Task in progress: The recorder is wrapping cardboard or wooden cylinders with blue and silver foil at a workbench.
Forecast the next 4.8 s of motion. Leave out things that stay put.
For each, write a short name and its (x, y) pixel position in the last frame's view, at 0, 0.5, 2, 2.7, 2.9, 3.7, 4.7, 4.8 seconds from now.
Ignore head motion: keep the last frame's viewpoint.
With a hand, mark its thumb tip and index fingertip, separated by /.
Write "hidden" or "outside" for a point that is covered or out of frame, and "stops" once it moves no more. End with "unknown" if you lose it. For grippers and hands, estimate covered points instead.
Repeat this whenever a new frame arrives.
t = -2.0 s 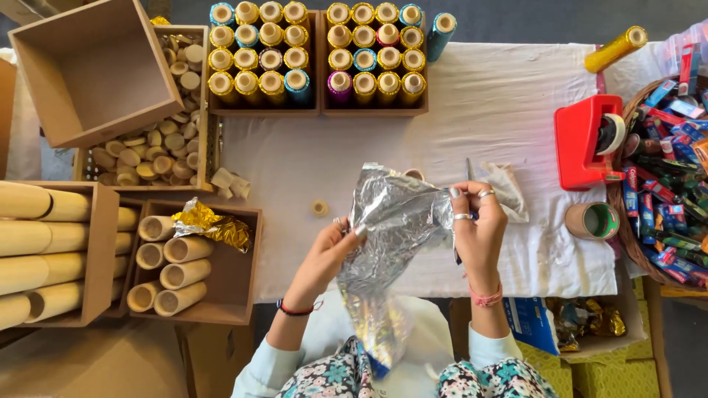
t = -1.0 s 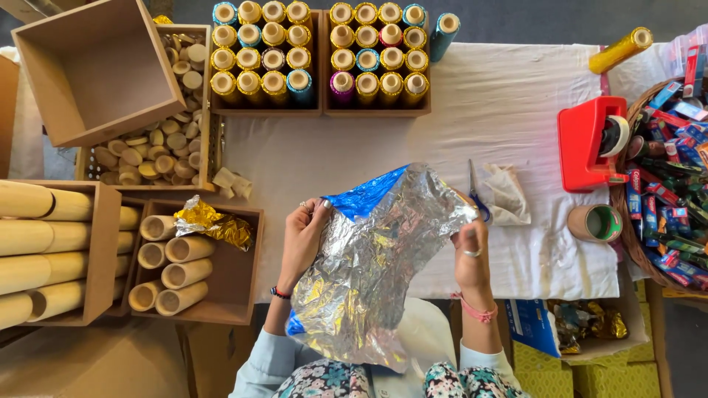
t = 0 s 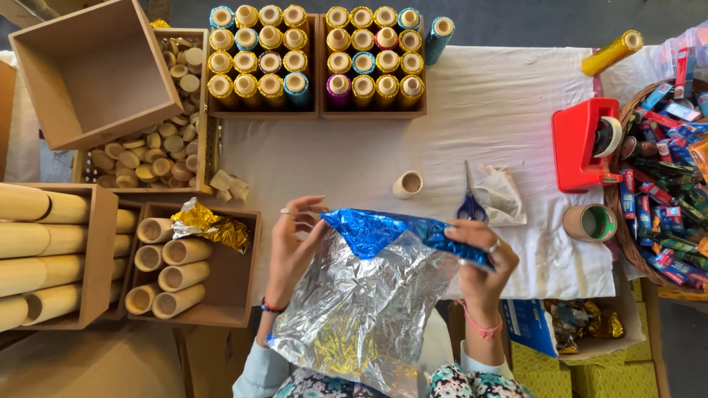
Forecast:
blue and silver foil sheet: (371, 290) (380, 283) (391, 287) (396, 304) (409, 303) (424, 292) (446, 246) (456, 252)
blue-handled scissors: (469, 199) (469, 199) (467, 207) (472, 263) (477, 270) (494, 253) (471, 279) (471, 280)
left hand: (327, 223)/(325, 206) (338, 273)/(321, 242) (370, 226)/(376, 219) (401, 249)/(391, 199) (416, 264)/(402, 200) (397, 254)/(382, 201) (414, 286)/(403, 205) (414, 286)/(405, 206)
right hand: (454, 236)/(454, 232) (439, 266)/(450, 260) (473, 226)/(477, 225) (500, 298)/(521, 244) (483, 312)/(505, 248) (516, 293)/(526, 240) (513, 317)/(523, 273) (513, 317)/(521, 274)

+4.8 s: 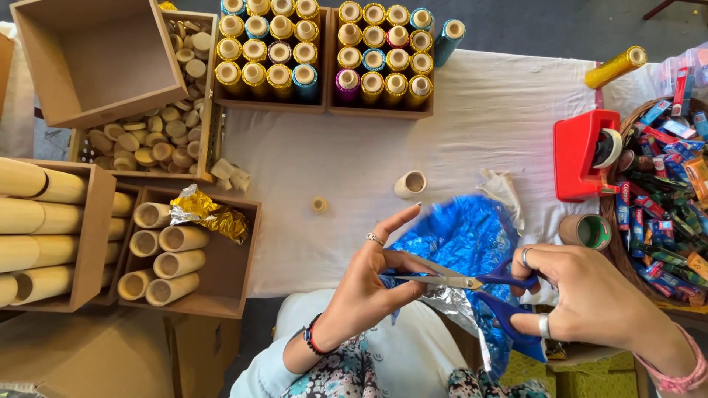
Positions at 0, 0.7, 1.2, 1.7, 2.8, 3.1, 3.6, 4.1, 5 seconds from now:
blue and silver foil sheet: (462, 254) (463, 303) (376, 250) (361, 231) (372, 234) (364, 218) (355, 241) (386, 283) (405, 292)
blue-handled scissors: (476, 283) (489, 279) (479, 257) (475, 253) stops
left hand: (420, 287)/(414, 207) (425, 281)/(413, 207) (334, 215)/(316, 182) (292, 220)/(276, 210) (369, 271)/(377, 216) (370, 261)/(379, 219) (419, 272)/(438, 245) (412, 273)/(407, 263) (400, 246)/(399, 242)
right hand: (513, 321)/(523, 279) (509, 303)/(518, 279) (479, 271)/(493, 271) (422, 246)/(416, 243) (434, 261)/(439, 259) (425, 265)/(426, 260) (433, 272)/(441, 257) (432, 261)/(434, 253) (425, 246)/(424, 240)

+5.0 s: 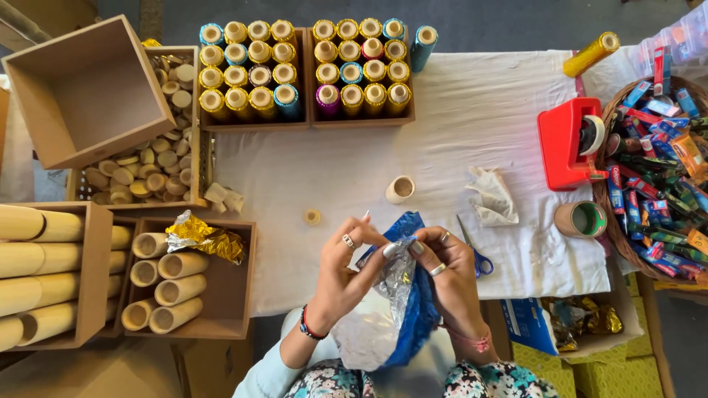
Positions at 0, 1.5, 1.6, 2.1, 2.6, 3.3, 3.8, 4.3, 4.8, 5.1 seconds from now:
blue and silver foil sheet: (396, 293) (413, 292) (421, 298) (414, 323) (427, 328) (424, 310) (442, 310) (386, 273) (394, 248) (392, 248)
left hand: (386, 248)/(384, 244) (411, 304)/(398, 300) (410, 300)/(399, 297) (410, 311)/(413, 299) (406, 303)/(409, 300) (393, 283)/(393, 278) (359, 236)/(355, 231) (347, 215)/(343, 210) (323, 211)/(320, 213) (343, 216)/(340, 199)
right hand: (413, 246)/(413, 240) (423, 322)/(442, 306) (410, 332)/(437, 315) (435, 298)/(438, 297) (438, 299)/(439, 284) (545, 241)/(537, 242) (544, 262)/(544, 265) (420, 265)/(449, 218) (435, 231)/(437, 230) (432, 223)/(439, 224)

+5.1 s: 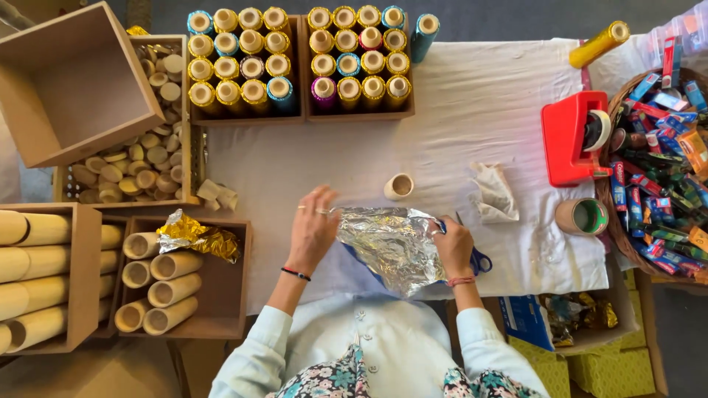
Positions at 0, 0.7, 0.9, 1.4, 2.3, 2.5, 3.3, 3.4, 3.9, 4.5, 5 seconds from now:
blue and silver foil sheet: (389, 245) (391, 239) (384, 235) (388, 221) (395, 208) (394, 209) (392, 209) (395, 210) (396, 215) (397, 216) (401, 223)
short cardboard tube: (398, 187) (398, 187) (398, 187) (396, 190) (367, 241) (357, 247) (364, 249) (364, 249) (359, 248) (360, 248) (372, 244)
left hand: (340, 213)/(337, 196) (380, 281)/(374, 220) (382, 282)/(375, 219) (383, 262)/(379, 201) (342, 266)/(340, 248) (340, 264)/(335, 240) (349, 267)/(353, 242) (349, 266)/(357, 240) (347, 264)/(354, 240) (371, 272)/(373, 234) (373, 258)/(383, 233)
right hand: (430, 220)/(437, 220) (454, 194)/(465, 199) (420, 193)/(451, 162) (400, 211)/(416, 188) (374, 258)/(372, 232) (368, 262)/(366, 237) (373, 265)/(368, 241) (373, 266)/(371, 238) (376, 269)/(385, 232) (383, 271)/(388, 239) (413, 270)/(415, 247)

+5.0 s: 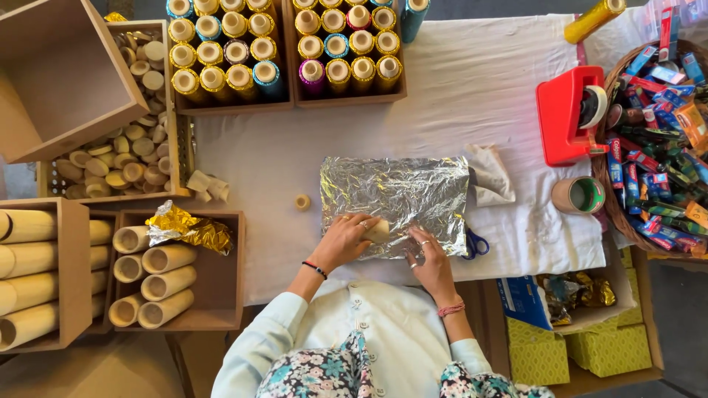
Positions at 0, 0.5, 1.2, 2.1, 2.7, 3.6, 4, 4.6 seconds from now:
blue-handled scissors: (473, 240) (481, 242) (481, 229) (437, 300) (406, 283) (405, 273) stops
left hand: (366, 243)/(376, 217) (374, 244)/(377, 217) (392, 256)/(385, 248) (391, 248)/(392, 250) (393, 248)/(393, 252) stops
right hand: (408, 253)/(409, 230) (468, 247)/(480, 237) (477, 252)/(487, 240) (442, 303)/(428, 315) (404, 291)/(407, 299) (402, 280)/(409, 288) stops

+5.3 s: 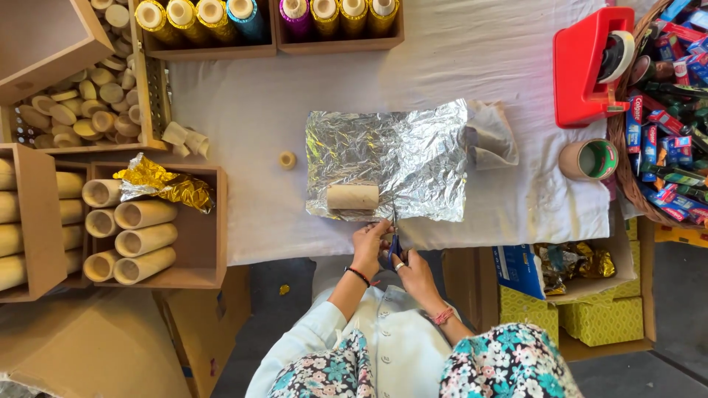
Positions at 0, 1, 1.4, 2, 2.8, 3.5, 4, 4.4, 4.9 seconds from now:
blue-handled scissors: (395, 238) (394, 233) (394, 223) (391, 218) (392, 215) (388, 197) (390, 196) (390, 193) (389, 183)
right hand: (393, 257)/(402, 262) (392, 251)/(399, 264) (390, 235)/(403, 250) (385, 230)/(402, 243) (392, 231)/(402, 241) (385, 210)/(397, 224) (387, 212)/(398, 224) (387, 209)/(396, 225) (388, 193)/(404, 207)

